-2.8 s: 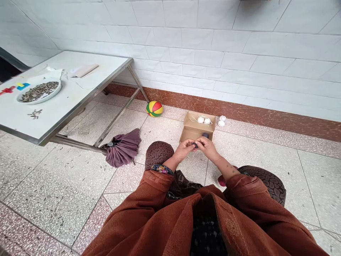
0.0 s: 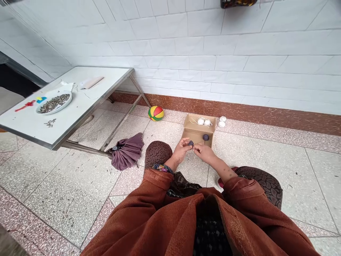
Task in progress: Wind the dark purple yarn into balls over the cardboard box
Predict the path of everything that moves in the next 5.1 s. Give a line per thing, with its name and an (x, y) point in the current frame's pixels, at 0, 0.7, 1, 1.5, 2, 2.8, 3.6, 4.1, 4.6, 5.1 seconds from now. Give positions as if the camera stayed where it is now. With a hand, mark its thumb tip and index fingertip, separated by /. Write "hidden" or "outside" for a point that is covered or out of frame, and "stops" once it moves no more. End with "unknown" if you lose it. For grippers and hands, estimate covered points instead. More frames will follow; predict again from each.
small dark purple yarn ball: (191, 144) (205, 145) (205, 151) (200, 143) (196, 142) (191, 141) (192, 139) (197, 144) (193, 141) (197, 141)
left hand: (193, 147)/(190, 139) (208, 149)/(202, 139) (210, 157)/(207, 144) (201, 145)/(200, 136) (197, 146)/(198, 135) (193, 144)/(191, 134) (194, 141)/(192, 133) (197, 149)/(198, 135) (194, 142)/(191, 135) (196, 144)/(198, 133)
right hand: (194, 150)/(193, 152) (206, 151)/(206, 153) (209, 154)/(207, 155) (203, 148)/(202, 150) (199, 136)/(197, 137) (194, 147)/(193, 148) (198, 147)/(196, 148) (201, 141)/(199, 142) (196, 148)/(195, 149) (198, 135)/(197, 137)

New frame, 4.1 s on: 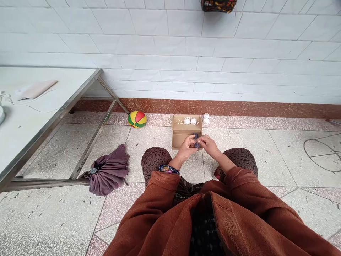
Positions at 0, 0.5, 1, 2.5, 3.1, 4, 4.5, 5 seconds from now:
small dark purple yarn ball: (197, 145) (191, 143) (196, 142) (193, 132) (195, 138) (191, 133) (197, 141) (189, 133)
left hand: (199, 150)/(195, 137) (193, 144)/(188, 138) (197, 146)/(195, 134) (195, 135)/(193, 130) (197, 143)/(194, 130) (192, 136)/(190, 130) (199, 146)/(198, 134) (191, 135)/(187, 128)
right hand: (199, 141)/(197, 143) (196, 149)/(194, 151) (196, 136)/(194, 139) (196, 137)/(195, 139) (196, 131)/(195, 133) (194, 141)/(191, 142) (197, 134)/(195, 136) (193, 140)/(193, 142)

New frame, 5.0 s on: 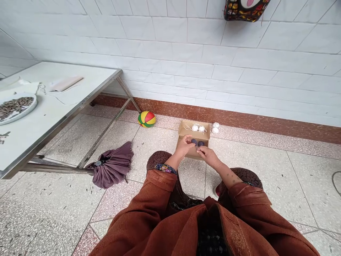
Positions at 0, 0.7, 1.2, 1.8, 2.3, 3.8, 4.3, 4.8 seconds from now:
small dark purple yarn ball: (194, 142) (200, 145) (197, 147) (194, 141) (202, 151) (196, 145) (200, 147) (195, 148)
left hand: (196, 145)/(193, 137) (200, 149)/(200, 138) (199, 152)/(198, 140) (195, 143)/(193, 135) (202, 156)/(205, 142) (198, 149)/(196, 141) (201, 151)/(201, 145) (198, 152)/(196, 142)
right hand: (197, 151)/(197, 153) (201, 146)/(201, 150) (201, 148)/(200, 150) (196, 154)/(195, 156) (204, 144)/(204, 147) (198, 152)/(197, 153) (201, 147)/(199, 149) (199, 150)/(197, 151)

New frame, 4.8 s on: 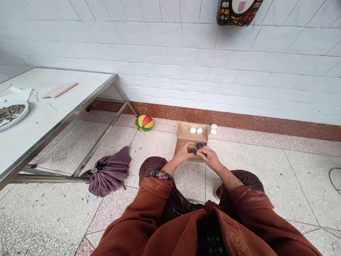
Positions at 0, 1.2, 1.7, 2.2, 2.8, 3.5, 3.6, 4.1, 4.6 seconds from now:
small dark purple yarn ball: (193, 151) (192, 154) (196, 162) (192, 155) (194, 152) (197, 158) (196, 156) (192, 153) (198, 157)
left hand: (197, 155)/(195, 145) (195, 161)/(194, 151) (197, 168)/(199, 156) (195, 160)/(194, 154) (196, 157)/(196, 148) (198, 163)/(199, 150) (197, 160)/(197, 151) (195, 158)/(194, 149) (199, 162)/(199, 151)
right hand: (198, 153)/(196, 154) (193, 161)/(192, 162) (196, 155)/(195, 157) (195, 166)/(193, 168) (197, 154)/(195, 157) (199, 153)/(197, 154) (198, 154)/(196, 155) (195, 158)/(194, 160) (199, 152)/(198, 154)

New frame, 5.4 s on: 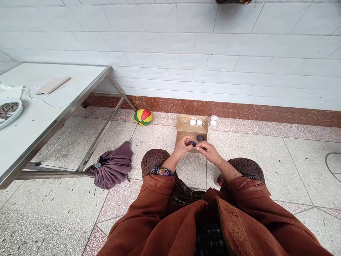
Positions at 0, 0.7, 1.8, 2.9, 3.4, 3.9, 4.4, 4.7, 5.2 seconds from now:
small dark purple yarn ball: (192, 144) (195, 143) (193, 143) (199, 148) (193, 142) (198, 145) (194, 142) (200, 146) (193, 140)
left hand: (194, 146)/(192, 140) (196, 145)/(195, 141) (196, 146)/(193, 142) (201, 153)/(198, 147) (196, 145)/(192, 141) (199, 150)/(196, 144) (198, 146)/(193, 142) (200, 150)/(197, 146) (196, 143)/(193, 138)
right hand: (196, 148)/(196, 149) (195, 148)/(195, 150) (196, 147)/(196, 149) (202, 141)/(200, 143) (195, 149)/(195, 152) (201, 143)/(199, 145) (198, 147)/(196, 148) (201, 142)/(200, 144) (194, 152)/(192, 153)

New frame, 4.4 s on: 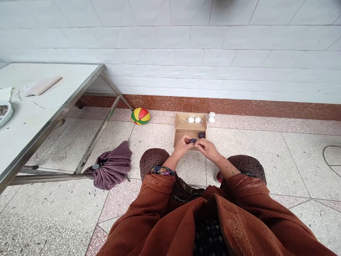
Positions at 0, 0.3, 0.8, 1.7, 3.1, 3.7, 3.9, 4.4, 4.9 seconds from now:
small dark purple yarn ball: (192, 141) (198, 145) (191, 139) (195, 141) (192, 139) (193, 145) (198, 147) (195, 142) (196, 146)
left hand: (197, 144)/(191, 140) (198, 148)/(196, 144) (194, 142)/(191, 137) (197, 145)/(197, 140) (196, 142)/(193, 139) (196, 148)/(197, 145) (200, 152)/(201, 143) (197, 144)/(194, 141) (199, 150)/(195, 145)
right hand: (196, 145)/(195, 146) (199, 140)/(198, 142) (192, 150)/(191, 151) (198, 142)/(197, 145) (199, 142)/(198, 144) (197, 144)/(197, 147) (200, 140)/(200, 142) stops

